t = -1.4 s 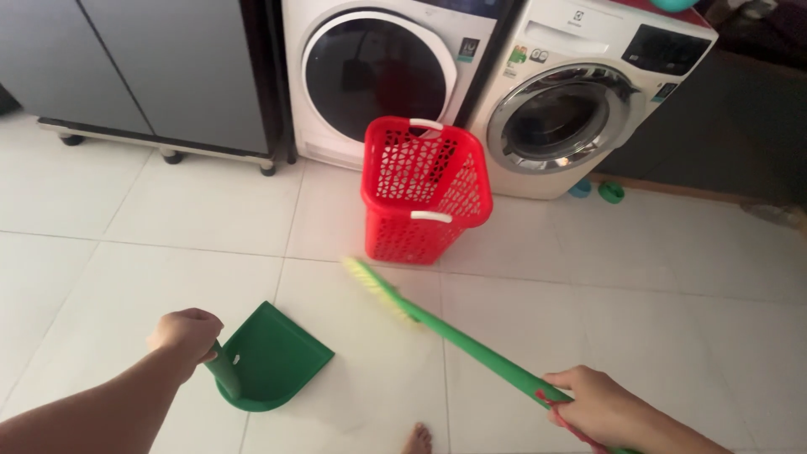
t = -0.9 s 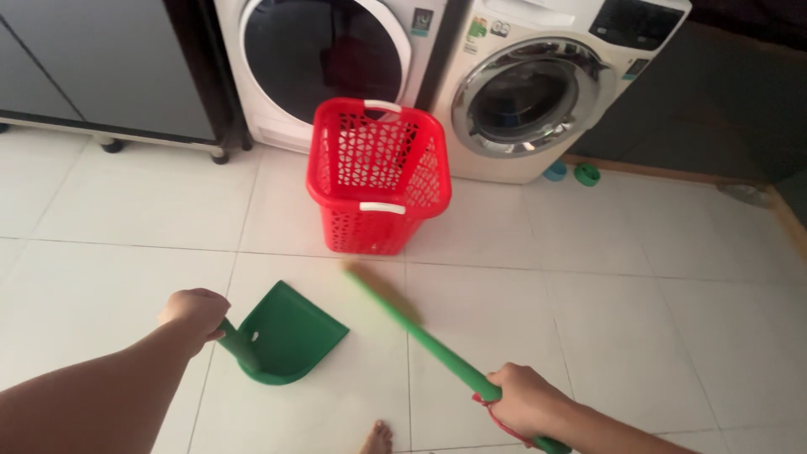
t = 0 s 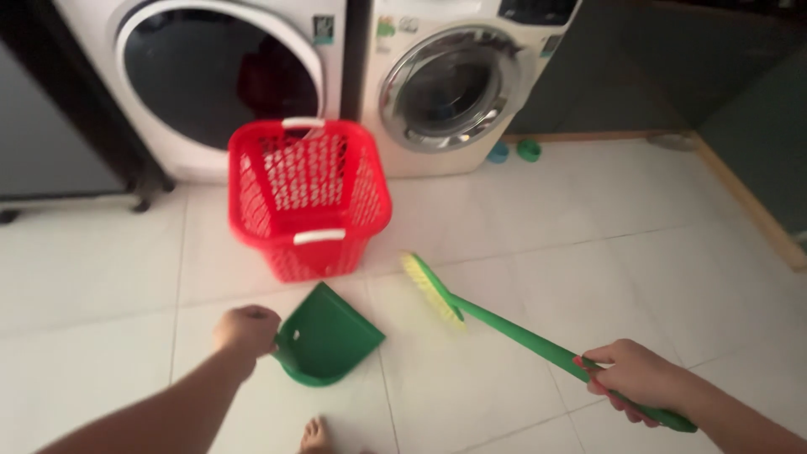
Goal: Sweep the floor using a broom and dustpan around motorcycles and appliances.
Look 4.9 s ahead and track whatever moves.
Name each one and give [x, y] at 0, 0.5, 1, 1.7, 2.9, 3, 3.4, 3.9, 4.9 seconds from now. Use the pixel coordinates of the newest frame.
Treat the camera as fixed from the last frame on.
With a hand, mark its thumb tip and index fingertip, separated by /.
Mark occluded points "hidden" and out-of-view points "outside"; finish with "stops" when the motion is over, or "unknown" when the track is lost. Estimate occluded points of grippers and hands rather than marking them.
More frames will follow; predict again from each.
green broom with yellow bristles: [517, 333] [557, 247] [576, 190] [539, 170] [594, 227] [594, 221] [574, 239] [597, 266] [705, 224]
green long-handled dustpan: [327, 335] [413, 294] [456, 249] [465, 258] [467, 289] [467, 292] [468, 297] [468, 322] [538, 274]
left hand: [269, 315]/[276, 321] [363, 259]/[364, 265] [421, 242]/[422, 245] [437, 258]/[433, 256] [440, 298]/[434, 296] [441, 300]/[430, 297] [441, 311]/[422, 304] [434, 340]/[419, 329] [511, 276]/[502, 267]
right hand: [591, 373]/[596, 391] [602, 282]/[608, 289] [601, 206]/[609, 212] [586, 178]/[586, 184] [679, 223]/[645, 223] [671, 226]/[642, 224] [622, 254]/[620, 261] [688, 261]/[656, 264] [759, 241]/[756, 247]

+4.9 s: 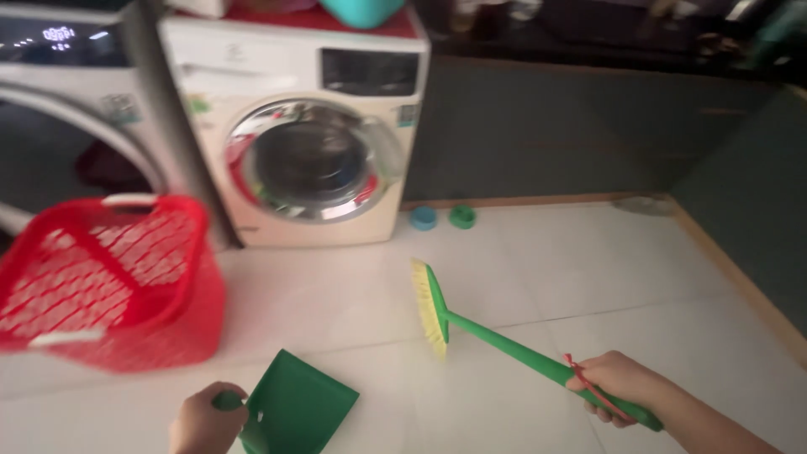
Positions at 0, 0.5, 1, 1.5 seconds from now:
green broom with yellow bristles: [511, 348] [623, 321] [667, 299] [698, 240]
green long-handled dustpan: [298, 405] [443, 321] [515, 284] [554, 241]
left hand: [241, 411]/[240, 396] [396, 316]/[394, 305] [482, 260]/[481, 252] [529, 218]/[527, 215]
right hand: [571, 383]/[572, 389] [684, 354]/[685, 364] [730, 350]/[734, 359] [751, 275]/[756, 284]

